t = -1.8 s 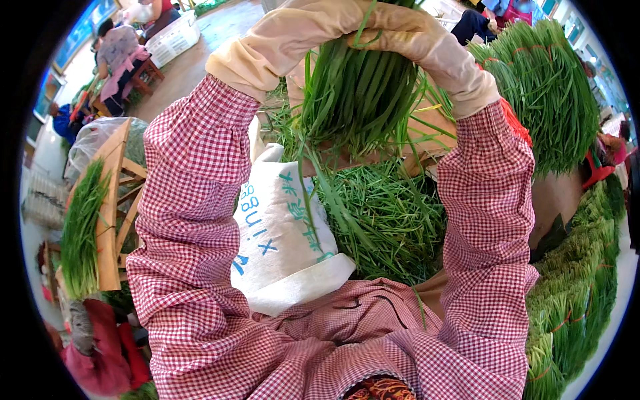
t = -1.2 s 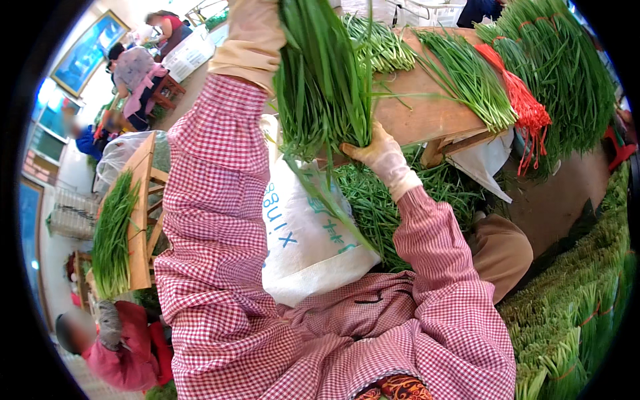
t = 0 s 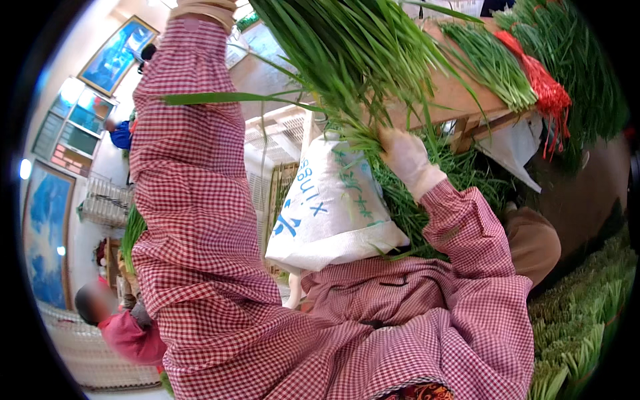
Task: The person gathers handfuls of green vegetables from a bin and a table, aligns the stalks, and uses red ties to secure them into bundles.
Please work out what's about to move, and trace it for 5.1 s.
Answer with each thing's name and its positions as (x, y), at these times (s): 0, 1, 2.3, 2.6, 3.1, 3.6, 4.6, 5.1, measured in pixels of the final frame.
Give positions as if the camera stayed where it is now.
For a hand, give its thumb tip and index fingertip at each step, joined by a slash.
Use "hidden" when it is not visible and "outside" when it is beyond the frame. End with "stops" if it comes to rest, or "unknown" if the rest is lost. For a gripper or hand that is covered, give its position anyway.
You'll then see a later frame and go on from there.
large bunch of green chives: (340, 45) (314, 30) (322, 55) (290, 83) (306, 86) (300, 84) (354, 101) (286, 74)
left hand: outside outside outside (183, 0)/outside outside (217, 11)/(224, 6) outside (200, 4)/outside
right hand: (379, 151)/(383, 139) (439, 132)/(409, 139) (418, 133)/(408, 109) (415, 199)/(397, 202) (416, 82)/(394, 56) (385, 171)/(366, 175) (450, 184)/(423, 177) (390, 167)/(388, 187)

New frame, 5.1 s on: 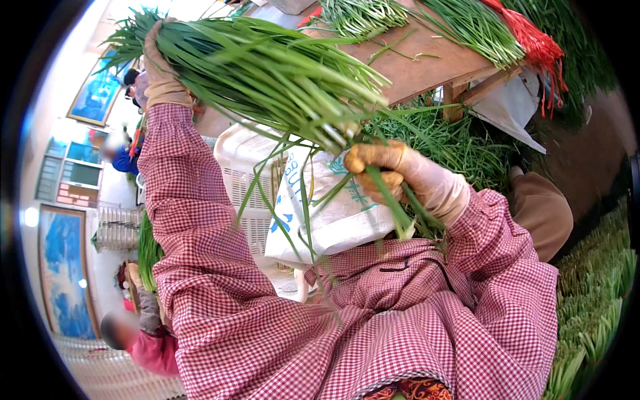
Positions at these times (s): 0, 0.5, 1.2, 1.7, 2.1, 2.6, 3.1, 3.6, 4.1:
large bunch of green chives: (255, 75) (215, 82) (279, 75) (244, 58) (257, 57) (361, 63) (366, 70) (270, 59) (277, 71)
left hand: (156, 32)/(171, 22) (142, 56)/(137, 46) (164, 31)/(179, 22) (152, 40)/(167, 31) outside outside unknown
right hand: (359, 153)/(359, 174) (434, 175)/(436, 149) (382, 137)/(348, 165) (451, 218)/(457, 212) (300, 67)/outside (381, 9)/(363, 8) (409, 28)/(381, 25) (418, 155)/(413, 166) (365, 129)/(361, 124)

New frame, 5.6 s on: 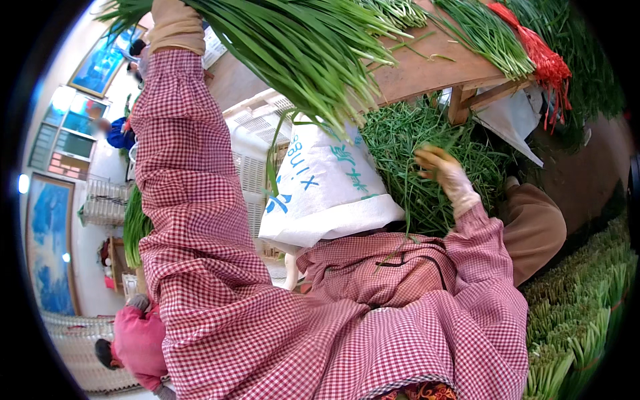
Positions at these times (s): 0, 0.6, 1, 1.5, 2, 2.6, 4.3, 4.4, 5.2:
large bunch of green chives: (285, 42) (310, 35) (325, 44) (313, 49) (283, 58) (308, 53) (304, 85) (304, 86) (290, 54)
left hand: outside outside outside outside (165, 10)/outside (178, 7)/outside (172, 28)/(195, 14) (173, 27)/(196, 13) (153, 1)/outside
right hand: (425, 151)/(421, 148) (412, 105)/(361, 97) (409, 159)/(406, 179) (404, 54)/(382, 56) (399, 161)/(398, 182) (434, 112)/(380, 91) (393, 152)/(373, 141) (397, 148)/(379, 145) (409, 86)/(359, 73)

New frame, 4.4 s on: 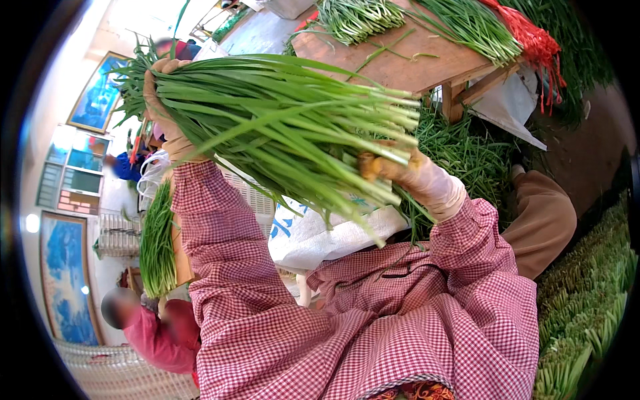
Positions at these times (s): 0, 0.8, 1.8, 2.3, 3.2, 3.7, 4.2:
large bunch of green chives: (275, 120) (260, 87) (255, 66) (246, 80) (249, 81) (259, 78) (258, 82)
left hand: (145, 78)/(164, 62) (123, 54)/(136, 41) unknown
right hand: (377, 169)/(359, 167) (383, 98)/(333, 92) (389, 98)/(344, 100) (412, 120)/(393, 146) (330, 135)/(323, 134) (364, 126)/(368, 120) (345, 131)/(340, 117)

